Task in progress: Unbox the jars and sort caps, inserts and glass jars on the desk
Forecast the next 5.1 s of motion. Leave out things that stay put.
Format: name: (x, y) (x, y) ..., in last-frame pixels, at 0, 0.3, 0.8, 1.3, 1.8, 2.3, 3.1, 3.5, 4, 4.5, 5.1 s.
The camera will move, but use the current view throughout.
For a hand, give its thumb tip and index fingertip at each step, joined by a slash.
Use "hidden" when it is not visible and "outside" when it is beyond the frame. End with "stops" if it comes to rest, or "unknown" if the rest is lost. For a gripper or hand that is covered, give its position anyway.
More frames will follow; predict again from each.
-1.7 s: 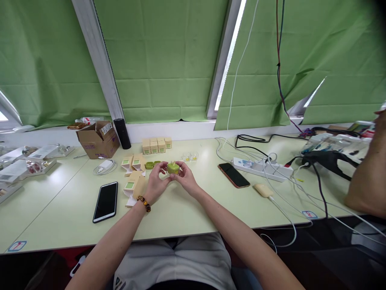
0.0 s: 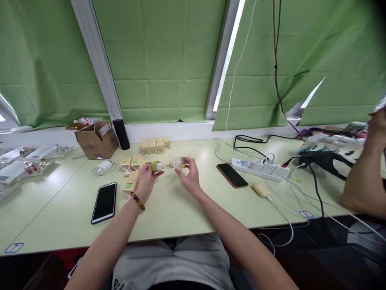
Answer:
green jar body: (154, 167) (156, 167) (157, 168) (157, 168) (156, 168) (167, 169) (172, 167) (171, 169) hidden hidden (172, 171)
clear jar cover: (177, 164) (195, 160) (195, 163) stops
white cap: (159, 167) (161, 167) (163, 169) (163, 168) (161, 167) (170, 173) (171, 171) (168, 170) stops
left hand: (153, 162)/(154, 167) (154, 163)/(156, 167) (156, 164)/(157, 167) (158, 165)/(158, 167) (158, 165)/(158, 166) (165, 167)/(162, 169) (167, 176)/(170, 167) (165, 173)/(169, 166) (169, 176)/(174, 165) (168, 175)/(173, 166) (166, 173)/(169, 166)
right hand: (178, 168)/(182, 159) (192, 161)/(198, 155) (194, 164)/(199, 159) (192, 165)/(200, 158) (175, 169)/(177, 164) (165, 176)/(170, 166) (176, 173)/(173, 165) (173, 173)/(169, 164) (173, 170)/(168, 163) (173, 170)/(167, 166) (170, 176)/(169, 166)

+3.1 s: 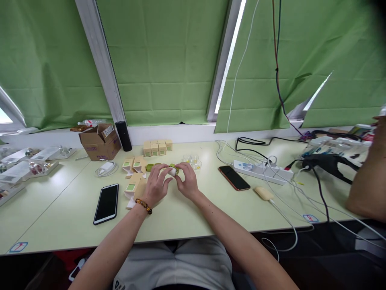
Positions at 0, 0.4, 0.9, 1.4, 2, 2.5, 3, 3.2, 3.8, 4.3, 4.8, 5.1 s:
green jar body: (173, 169) (173, 171) hidden hidden (174, 173) (177, 167) (173, 171) (171, 174) (168, 180) (166, 184) (168, 184) (172, 184)
white cap: (173, 172) (169, 172) (170, 172) (171, 173) (168, 172) (161, 165) (154, 163) (153, 164) (161, 167) (168, 162) hidden hidden
left hand: (169, 178)/(172, 169) (167, 175)/(171, 168) (170, 177)/(176, 167) (170, 177)/(174, 168) (168, 175)/(171, 168) (162, 167)/(162, 163) (152, 163)/(154, 160) (151, 163)/(154, 160) (165, 169)/(163, 161) (171, 163)/(170, 159) (180, 159)/(177, 157) (183, 158)/(179, 158)
right hand: (177, 174)/(175, 167) (174, 175)/(171, 166) (175, 172)/(170, 165) (174, 172)/(169, 167) (171, 178)/(170, 168) (176, 171)/(178, 164) (174, 174)/(174, 167) (172, 178)/(170, 171) (169, 184)/(168, 176) (168, 189)/(165, 179) (167, 190)/(163, 179) (167, 190)/(165, 183)

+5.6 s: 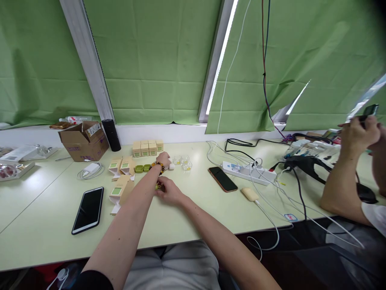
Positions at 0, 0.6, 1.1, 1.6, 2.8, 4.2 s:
green jar body: (160, 186) (159, 186) (154, 186) (158, 175) (159, 173) (158, 177)
left hand: (174, 152)/(172, 149) (171, 162)/(171, 159) (150, 161)/(153, 159) (152, 182)/(155, 169) (155, 181)/(154, 170) (153, 178)/(154, 178)
right hand: (155, 192)/(154, 186) (156, 193)/(153, 185) (155, 193)/(152, 181) (160, 182)/(159, 170) (160, 177)/(160, 167) (157, 184)/(158, 172)

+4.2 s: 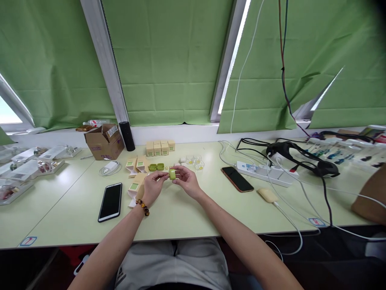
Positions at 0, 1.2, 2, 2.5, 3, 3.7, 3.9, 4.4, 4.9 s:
green jar body: (173, 174) (169, 176) (169, 177) (163, 169) (154, 166) (164, 175) (164, 176) (163, 180) (163, 173)
tiny pale insert: hidden hidden hidden (179, 170) (178, 168) (174, 166) (173, 166) stops
left hand: (168, 175)/(168, 175) (173, 182)/(170, 171) (171, 182)/(173, 174) (167, 173)/(161, 165) (148, 164)/(159, 166) (165, 180)/(165, 182) (164, 182)/(164, 185) (160, 184)/(163, 186) (156, 177)/(159, 179)
right hand: (171, 181)/(172, 169) (175, 176)/(171, 176) (174, 177)/(172, 179) (182, 171)/(180, 172) (180, 167)/(179, 168) (174, 163)/(171, 161) (174, 164)/(172, 162) (179, 171)/(177, 174) (175, 185)/(174, 188)

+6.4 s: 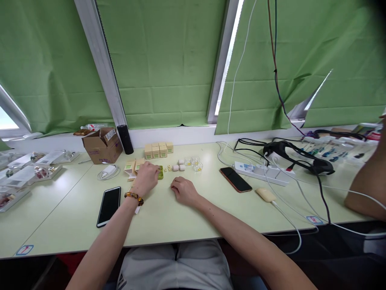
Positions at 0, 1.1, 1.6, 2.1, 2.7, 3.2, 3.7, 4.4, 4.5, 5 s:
small beige box with green label: (170, 147) (170, 147) (170, 148) (174, 152) (173, 182) (172, 180) (174, 179) (183, 177) (183, 177) (176, 180)
left hand: (158, 171)/(161, 173) (173, 189)/(178, 189) (173, 188)/(177, 188) (164, 179)/(169, 174) (170, 186)/(170, 171) (170, 177)/(168, 171) (171, 179)/(167, 172) (168, 177)/(168, 172) (168, 177)/(168, 172) (168, 184)/(168, 175)
right hand: (175, 188)/(172, 190) (174, 153)/(171, 142) (173, 153)/(170, 147) (176, 156)/(175, 148) (173, 192)/(174, 178) (180, 179)/(175, 174) (169, 190)/(176, 171) (187, 172)/(174, 175) (187, 172)/(175, 175) (176, 188)/(178, 175)

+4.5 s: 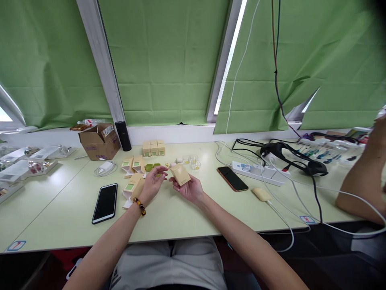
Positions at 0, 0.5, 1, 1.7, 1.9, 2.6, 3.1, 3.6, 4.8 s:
small beige box with green label: (180, 175) (173, 177) (172, 180) (172, 180) (173, 180) (171, 175) (171, 176) (172, 175) (156, 169)
green jar with clear cover: hidden hidden hidden hidden hidden hidden (169, 175) (171, 175) (175, 182)
left hand: (165, 174)/(165, 170) (166, 181)/(165, 173) (171, 188)/(170, 174) (167, 184)/(173, 180) (168, 183)/(173, 182) (169, 182)/(168, 174) (168, 182)/(171, 167) (167, 181)/(172, 167) (157, 173)/(152, 163)
right hand: (185, 169)/(173, 172) (173, 186)/(175, 173) (177, 189)/(174, 175) (175, 186)/(175, 171) (175, 187)/(176, 170) (188, 170)/(190, 164) (184, 176)/(175, 173) (176, 180)/(178, 183) (178, 177)/(177, 179)

